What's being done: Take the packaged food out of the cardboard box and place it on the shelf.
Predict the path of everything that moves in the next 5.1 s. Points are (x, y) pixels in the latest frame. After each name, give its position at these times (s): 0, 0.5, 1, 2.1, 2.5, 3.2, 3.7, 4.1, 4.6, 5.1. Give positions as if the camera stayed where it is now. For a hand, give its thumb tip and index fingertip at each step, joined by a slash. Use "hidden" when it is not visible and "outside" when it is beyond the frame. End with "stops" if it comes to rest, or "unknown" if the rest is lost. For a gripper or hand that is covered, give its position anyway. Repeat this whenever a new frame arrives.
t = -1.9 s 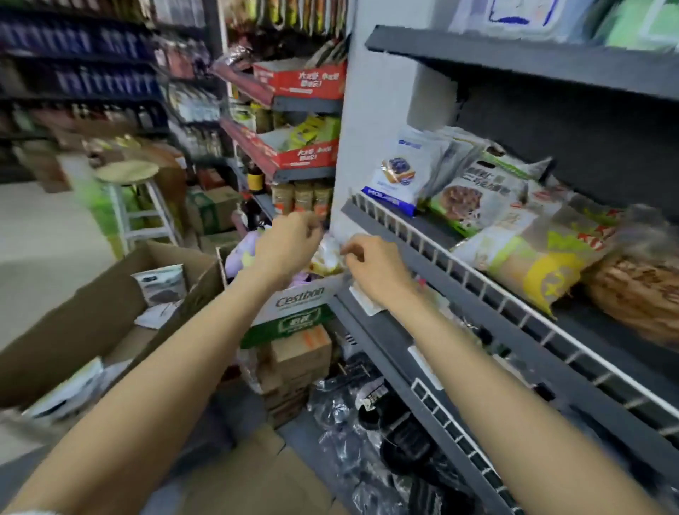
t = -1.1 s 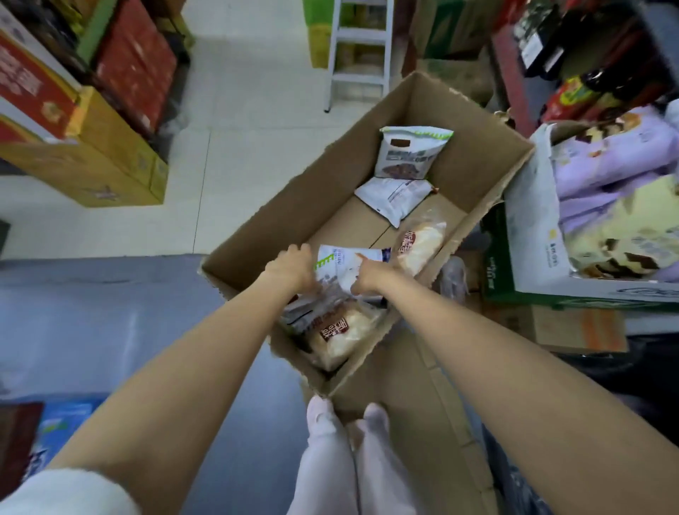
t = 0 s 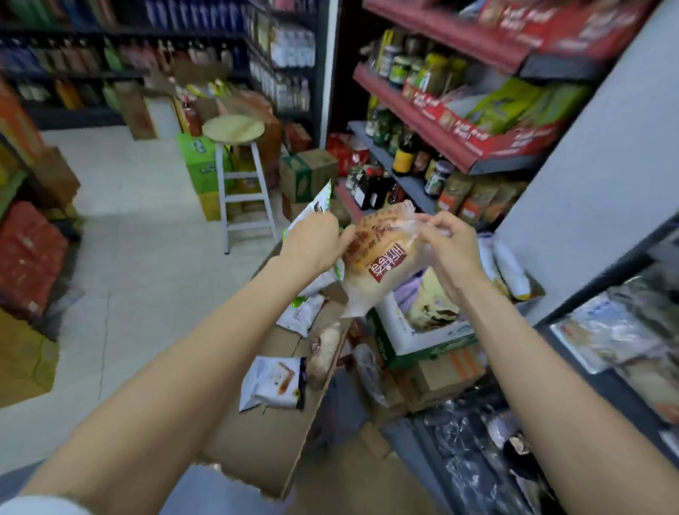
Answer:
white and green chocolate bread pack: (316, 239) outside outside outside outside outside stops
clear bag of round bread: (382, 255) outside outside outside stops
white and navy sandwich pack: (274, 382) (274, 382) (274, 382) (274, 382) (274, 382) (274, 382) (274, 382) (274, 382) (286, 386) (272, 338)
clear bag of round bread: (324, 354) (324, 354) (324, 354) (324, 354) (324, 354) (324, 354) (324, 354) (324, 354) (326, 347) (311, 318)
left hand: (351, 223)/(323, 245) outside unknown
right hand: (413, 232)/(427, 240) outside unknown

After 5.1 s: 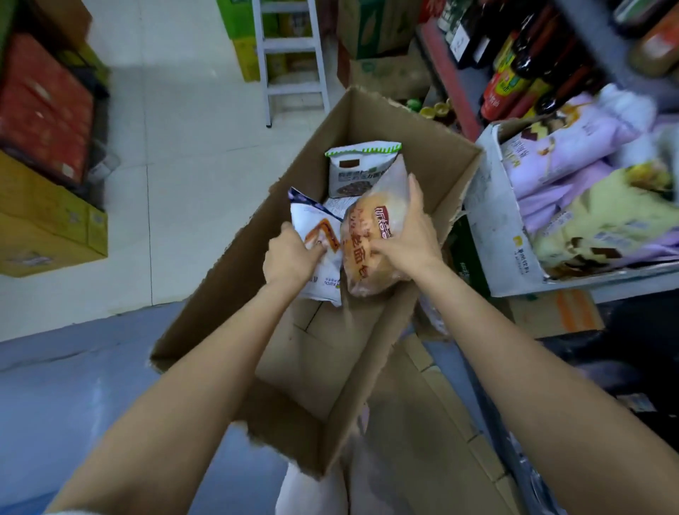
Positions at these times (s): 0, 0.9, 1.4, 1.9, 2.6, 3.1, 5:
white and yellow toast pack: (339, 206) (339, 206) hidden hidden hidden hidden (364, 196)

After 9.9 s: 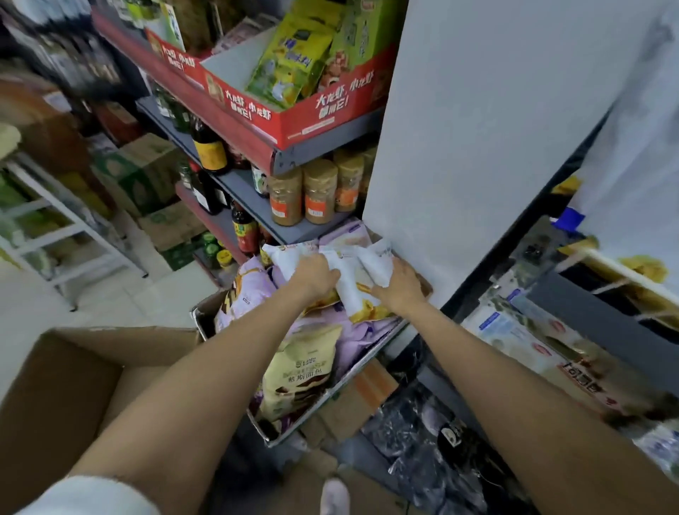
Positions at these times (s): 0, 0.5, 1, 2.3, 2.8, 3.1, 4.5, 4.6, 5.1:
white and yellow toast pack: (352, 285) (352, 259) (234, 378) hidden hidden hidden hidden hidden hidden
white and yellow toast pack: (379, 271) (384, 259) (364, 367) hidden outside outside hidden hidden hidden
left hand: (335, 268)/(321, 271) (361, 238)/(352, 233) (293, 314)/(315, 317) unknown
right hand: (359, 282)/(387, 268) (383, 255)/(385, 263) (360, 402)/(491, 271) unknown

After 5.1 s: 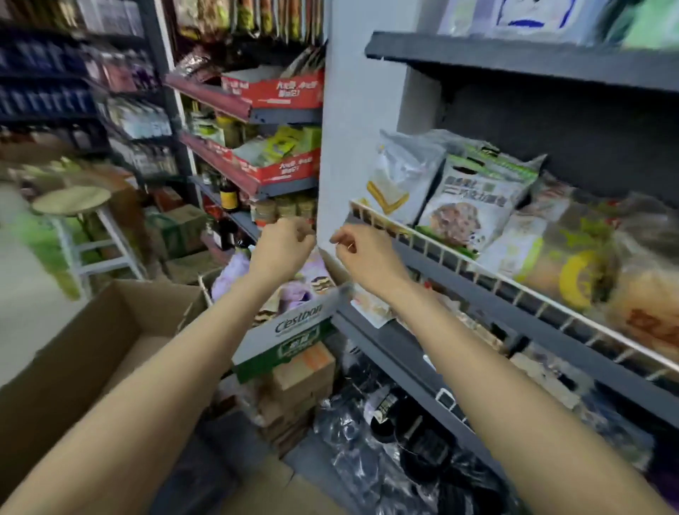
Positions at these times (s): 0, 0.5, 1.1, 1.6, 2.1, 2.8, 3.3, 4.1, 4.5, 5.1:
white and yellow toast pack: (274, 263) (274, 263) (273, 261) (285, 244) (308, 257) outside outside outside outside outside
yellow mousse bread pack: (260, 302) (260, 302) (247, 271) (248, 262) (276, 266) outside outside outside outside outside
left hand: (307, 233)/(313, 236) (253, 278)/(253, 270) (236, 245)/(236, 247) (238, 238)/(235, 241) (263, 214)/(255, 222) outside outside outside outside outside
right hand: (340, 242)/(331, 239) (267, 274)/(270, 268) (270, 268)/(292, 267) (275, 255)/(283, 245) (289, 228)/(281, 235) outside outside outside outside outside

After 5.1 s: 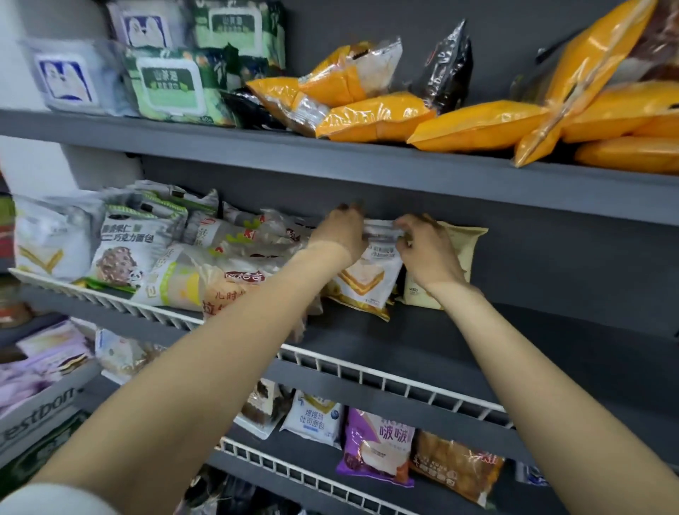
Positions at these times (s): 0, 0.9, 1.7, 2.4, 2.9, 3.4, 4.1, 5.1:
purple mousse bread pack: hidden hidden outside outside outside (389, 323) (440, 275) (523, 290)
purple and blue taro cake pack: outside outside outside outside (61, 309) (514, 311) (513, 274) (535, 236)
left hand: (361, 233)/(357, 211) outside outside outside (16, 249)/(51, 244) (447, 232)/(466, 228) (482, 220)/(486, 221) (504, 298)/(488, 273)
right hand: (403, 237)/(394, 222) outside outside/(33, 370) outside (54, 304)/(80, 230) (517, 311)/(578, 278) (523, 279)/(544, 280) (519, 308)/(565, 266)

